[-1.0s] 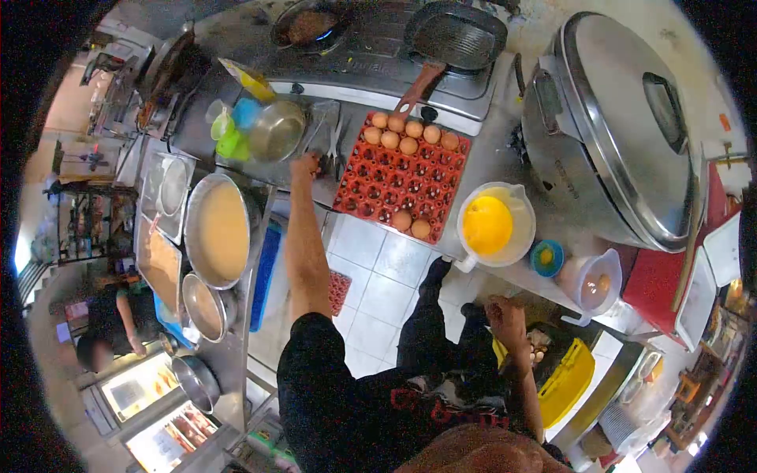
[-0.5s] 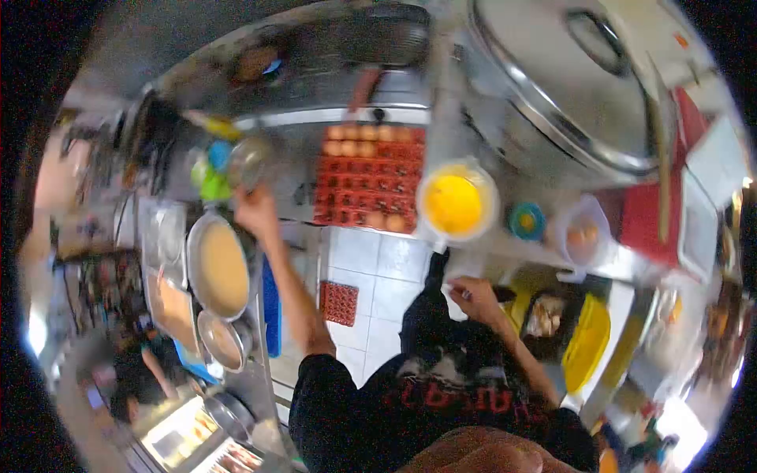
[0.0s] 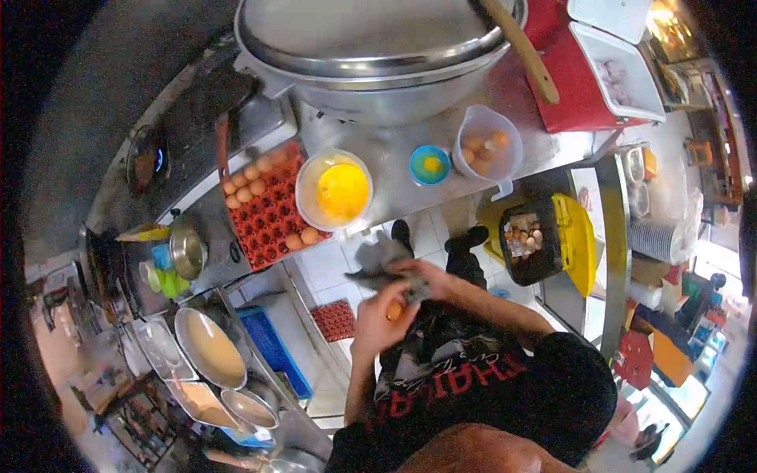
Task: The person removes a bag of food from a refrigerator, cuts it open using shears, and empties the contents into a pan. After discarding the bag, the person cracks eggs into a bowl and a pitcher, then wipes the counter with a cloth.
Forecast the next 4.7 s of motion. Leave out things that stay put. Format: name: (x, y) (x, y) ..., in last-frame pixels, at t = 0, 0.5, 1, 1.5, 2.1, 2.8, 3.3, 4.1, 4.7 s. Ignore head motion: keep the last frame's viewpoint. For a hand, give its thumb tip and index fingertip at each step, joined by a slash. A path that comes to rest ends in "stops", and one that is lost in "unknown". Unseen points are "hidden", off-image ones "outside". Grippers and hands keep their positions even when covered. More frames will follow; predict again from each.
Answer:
grey cloth: (383, 265) (476, 259) (432, 184) (387, 149) (402, 182) (317, 127) (331, 134) (389, 165) (435, 197)
small blue bowl: (429, 164) (430, 167) (398, 235) (380, 259) (383, 255) (373, 259) (363, 265) (368, 257) (387, 248)
brown egg: (394, 310) hidden hidden hidden (382, 291) hidden hidden (370, 293) (382, 287)
left hand: (408, 297)/(403, 285) (422, 178)/(418, 191) (386, 248)/(389, 267) (372, 275)/(379, 290) (376, 272)/(381, 282) (369, 276)/(378, 290) (362, 283)/(370, 295) (361, 274)/(370, 286) (378, 264)/(386, 274)
right hand: (397, 263)/(385, 269) (488, 260)/(478, 257) (421, 205)/(439, 176) (377, 152)/(377, 128) (409, 191)/(389, 179) (334, 150)/(322, 132) (342, 159)/(329, 143) (395, 198)/(387, 180) (455, 216)/(438, 203)

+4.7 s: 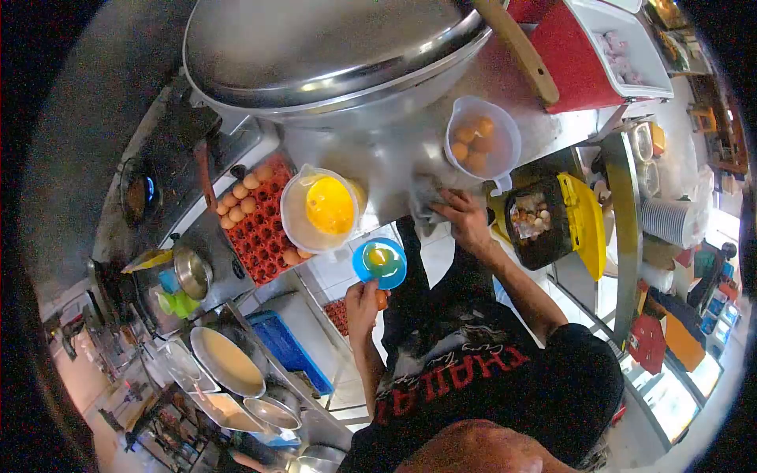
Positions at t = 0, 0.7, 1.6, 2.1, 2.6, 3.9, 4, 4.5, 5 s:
grey cloth: (428, 201) (395, 167) (406, 181) stops
small blue bowl: (380, 264) (397, 232) (398, 180) stops
brown egg: (380, 300) (397, 268) (393, 250) (394, 262) (404, 254) (418, 242) (414, 245) (387, 260) (397, 258)
left hand: (374, 278)/(383, 286) (391, 246)/(400, 260) (384, 234)/(395, 231) (385, 260)/(391, 244) (399, 250)/(404, 235) (411, 238)/(415, 227) (406, 243)/(411, 230) (380, 265)/(383, 244) (391, 264)/(394, 241)
right hand: (451, 218)/(432, 207) (414, 183)/(409, 166) (462, 177)/(465, 167) (475, 134)/(476, 121) (498, 137)/(495, 126) (537, 167)/(537, 153) (490, 147)/(485, 137) (464, 146)/(462, 130) (471, 146)/(474, 136)

